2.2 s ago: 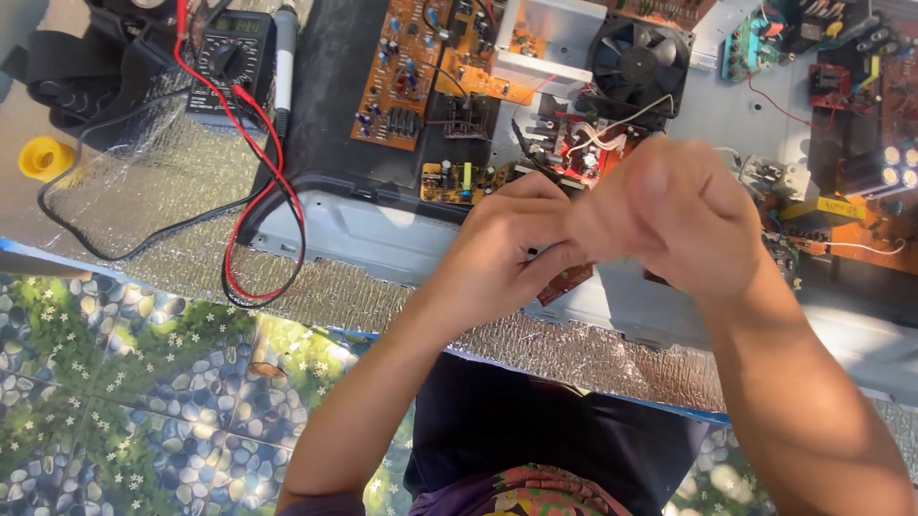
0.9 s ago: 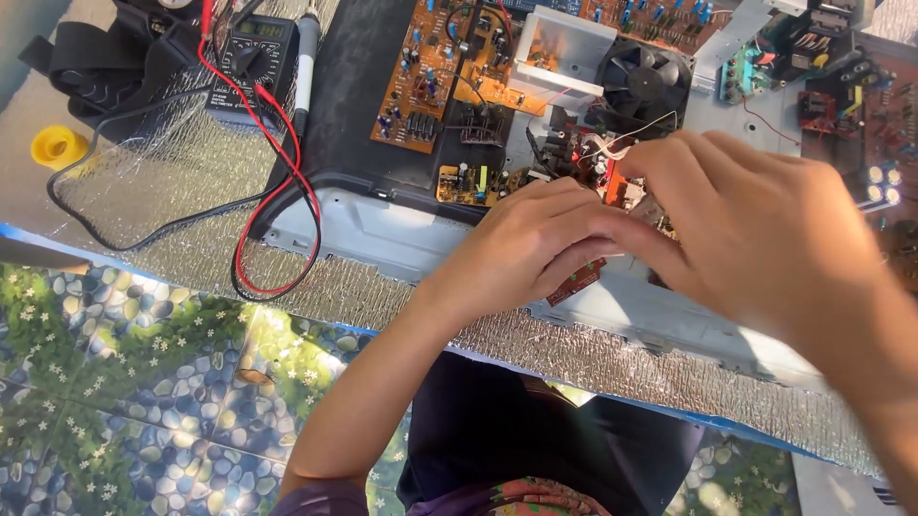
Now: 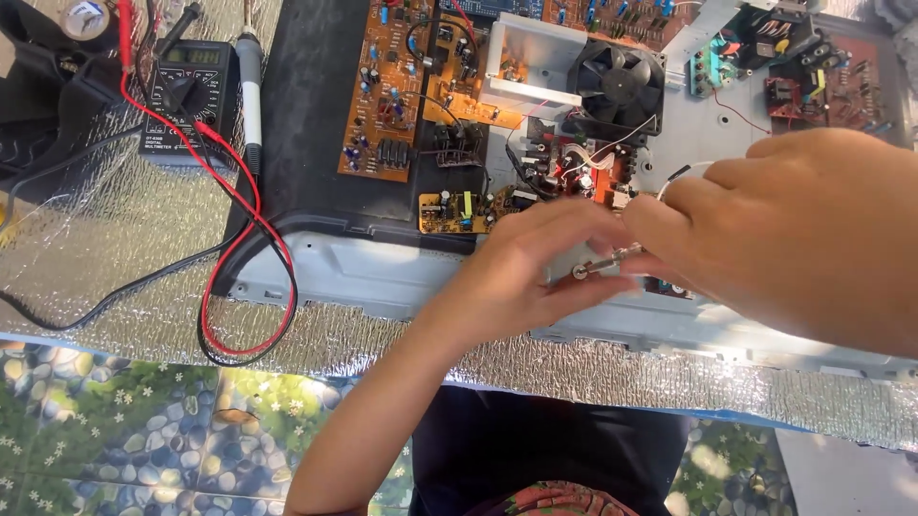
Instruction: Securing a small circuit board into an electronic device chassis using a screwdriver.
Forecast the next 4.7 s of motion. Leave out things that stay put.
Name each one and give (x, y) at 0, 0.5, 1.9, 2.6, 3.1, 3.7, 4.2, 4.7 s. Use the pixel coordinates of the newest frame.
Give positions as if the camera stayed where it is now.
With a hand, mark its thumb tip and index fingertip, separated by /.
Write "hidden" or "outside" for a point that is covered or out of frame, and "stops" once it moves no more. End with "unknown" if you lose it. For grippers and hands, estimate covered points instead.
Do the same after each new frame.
small brown rectangular circuit board: (567, 281) (566, 275) (570, 282) (579, 290) (590, 289) stops
clear-handled screwdriver: (625, 255) (640, 270) (669, 252) (652, 267) (651, 270) (649, 270) (650, 272) (668, 276)
left hand: (628, 287)/(630, 236) (573, 240)/(611, 214) (561, 308)/(542, 278) (586, 316)/(543, 315) (602, 327)/(560, 322) (615, 323)/(581, 308) (610, 334)/(589, 309) (595, 335)/(581, 305)
right hand: (651, 279)/(687, 228) (693, 296)/(677, 253) (704, 276)/(700, 231) (708, 296)/(665, 257) (707, 289)/(688, 274) (734, 312)/(671, 268) (687, 279)/(694, 280) (683, 312)/(723, 269)

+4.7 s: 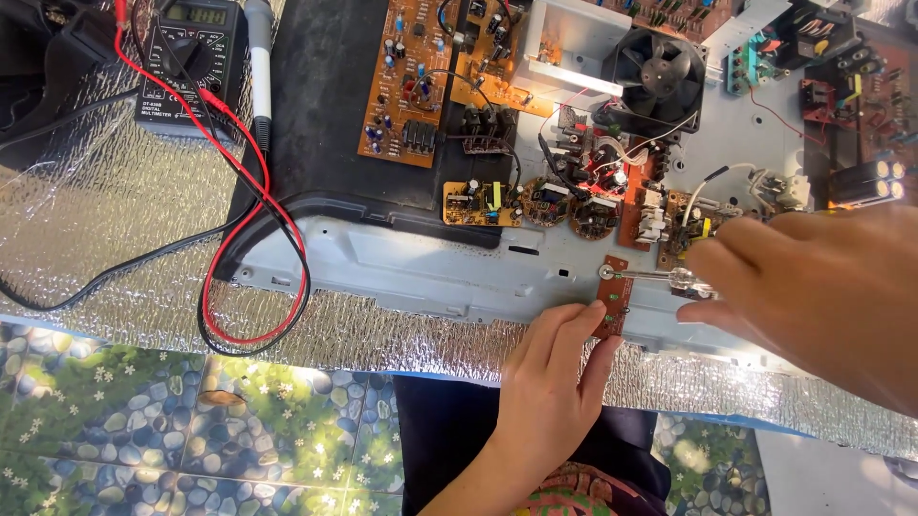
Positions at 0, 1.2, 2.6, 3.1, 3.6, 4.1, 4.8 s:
clear-handled screwdriver: (686, 282) (675, 269) (658, 298) (657, 261) (724, 243) (681, 249) (746, 240)
left hand: (613, 341)/(600, 310) (609, 341)/(597, 313) (599, 307)/(605, 262) (670, 288)/(678, 260) (685, 279)/(656, 273) (656, 284)/(665, 279) (661, 268)/(690, 290)
right hand: (700, 320)/(745, 278) (682, 283)/(763, 298) (599, 306)/(607, 284) (792, 231)/(779, 278) (710, 199)/(781, 237) (661, 280)/(725, 243) (706, 251)/(740, 261)

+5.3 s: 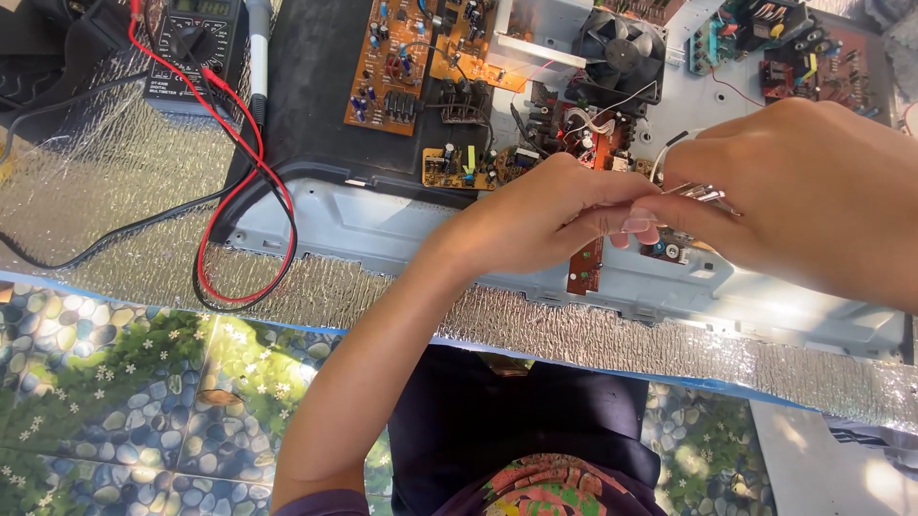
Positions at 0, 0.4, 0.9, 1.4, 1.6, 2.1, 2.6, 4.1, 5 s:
clear-handled screwdriver: (699, 195) (679, 203) (655, 213) (675, 189) (683, 186) (678, 189) (673, 197) (651, 226) (645, 201)
left hand: (610, 209)/(651, 228) (646, 237)/(633, 223) (646, 234)/(657, 223) (654, 225)/(652, 220) (649, 225)/(669, 205) (650, 225)/(679, 200) (657, 225)/(665, 217) (645, 256)/(663, 250) (651, 262)/(648, 253)
right hand: (652, 210)/(704, 216) (691, 217)/(662, 211) (669, 235)/(686, 206) (666, 201)/(678, 194) (665, 203)/(680, 190) (669, 192)/(668, 190) (672, 191)/(675, 189) (652, 204)/(715, 221) (722, 223)/(664, 203)

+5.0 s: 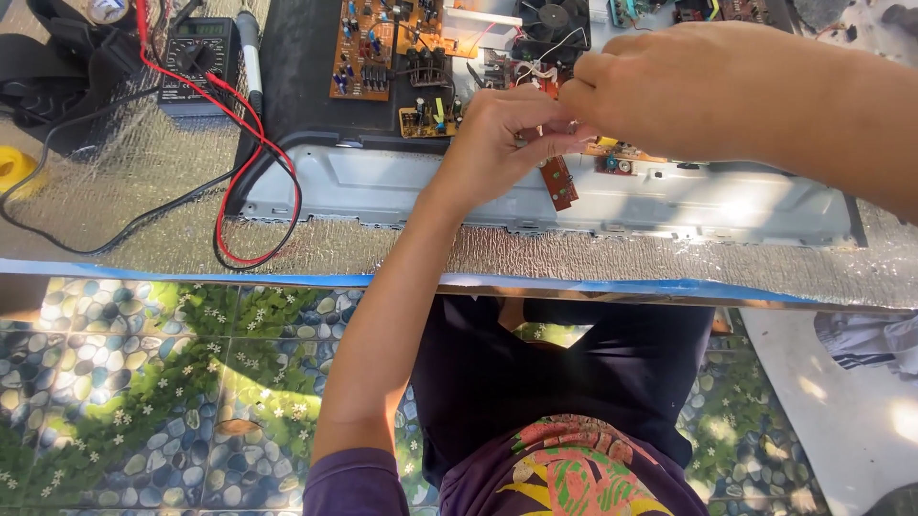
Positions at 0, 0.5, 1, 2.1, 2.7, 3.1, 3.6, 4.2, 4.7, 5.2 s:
small brown rectangular circuit board: (556, 179) (556, 179) (556, 179) (556, 179) (556, 179) (556, 179) (556, 179) (556, 179) (543, 169) (531, 170)
clear-handled screwdriver: (577, 98) (570, 83) (551, 128) (598, 128) (560, 143) (548, 138) (540, 142) (511, 114) (514, 99) (516, 91)
small silver screw: hidden hidden hidden (544, 157) (521, 160) (515, 163) hidden hidden (479, 113) (487, 106)
left hand: (589, 141)/(586, 137) (573, 133)/(550, 124) (567, 139)/(526, 145) (497, 103)/(517, 91) (488, 112)/(503, 110) (481, 152)/(494, 144) (537, 137)/(532, 161) (504, 152)/(539, 138) (560, 199)/(544, 229) (528, 208)/(519, 224)
right hand: (648, 115)/(599, 110) (547, 100)/(583, 96) (603, 20)/(572, 85) (656, 67)/(673, 108) (624, 60)/(628, 125) (605, 32)/(616, 101) (571, 32)/(605, 99) (583, 26)/(588, 118) outside/(589, 90) (562, 27)/(592, 66)

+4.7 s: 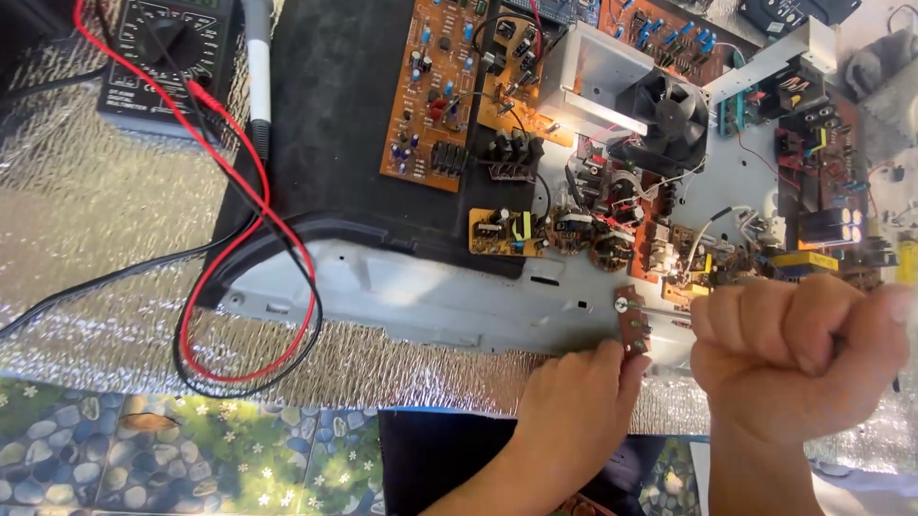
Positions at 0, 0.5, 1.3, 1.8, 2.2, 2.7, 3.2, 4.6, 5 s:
small brown rectangular circuit board: (631, 320) (620, 322) (614, 320) (615, 318) (614, 318) (613, 316) (623, 320) (639, 326) (644, 336)
clear-handled screwdriver: (686, 318) (676, 287) (654, 287) (665, 274) (628, 277) (671, 300) (659, 280) (720, 301) (753, 309)
small silver screw: (621, 304) (621, 279) (612, 278) (617, 269) (602, 266) (614, 290) (633, 273) (699, 299) (709, 303)
left hand: (646, 367)/(610, 382) (603, 362)/(588, 376) (594, 358)/(581, 373) (595, 358)/(581, 375) (598, 360)/(584, 375) (597, 361)/(583, 371) (602, 362)/(589, 377) (611, 358)/(599, 377) (616, 358)/(605, 381)
right hand: (891, 290)/(805, 361) (803, 274)/(811, 323) (788, 258)/(774, 333) (802, 238)/(761, 284) (718, 296)/(740, 346) (792, 301)/(792, 344) (775, 291)/(767, 340) (844, 264)/(794, 316) (803, 277)/(751, 297)

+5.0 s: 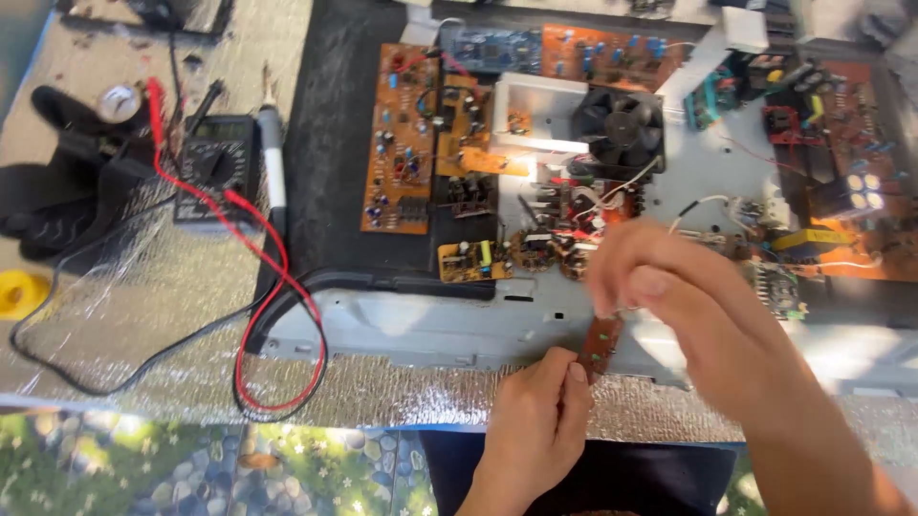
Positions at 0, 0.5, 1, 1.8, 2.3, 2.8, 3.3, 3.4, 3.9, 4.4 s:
small brown rectangular circuit board: (600, 344) (598, 337) (601, 338) (600, 338) (595, 361) (591, 364) (591, 364) (598, 350) (604, 344) (609, 333)
clear-handled screwdriver: (625, 310) hidden hidden (734, 328) hidden hidden hidden hidden hidden (855, 266)
small silver screw: (592, 308) (594, 312) (598, 314) (622, 329) hidden hidden hidden hidden hidden (687, 327)
right hand: (652, 275)/(633, 297) (657, 323)/(687, 352) (668, 346)/(685, 376) (828, 324)/(733, 347) (673, 325)/(709, 350) (669, 354)/(699, 363) (718, 328)/(717, 365) (683, 273)/(708, 333) (671, 258)/(697, 304) outside/(802, 294)

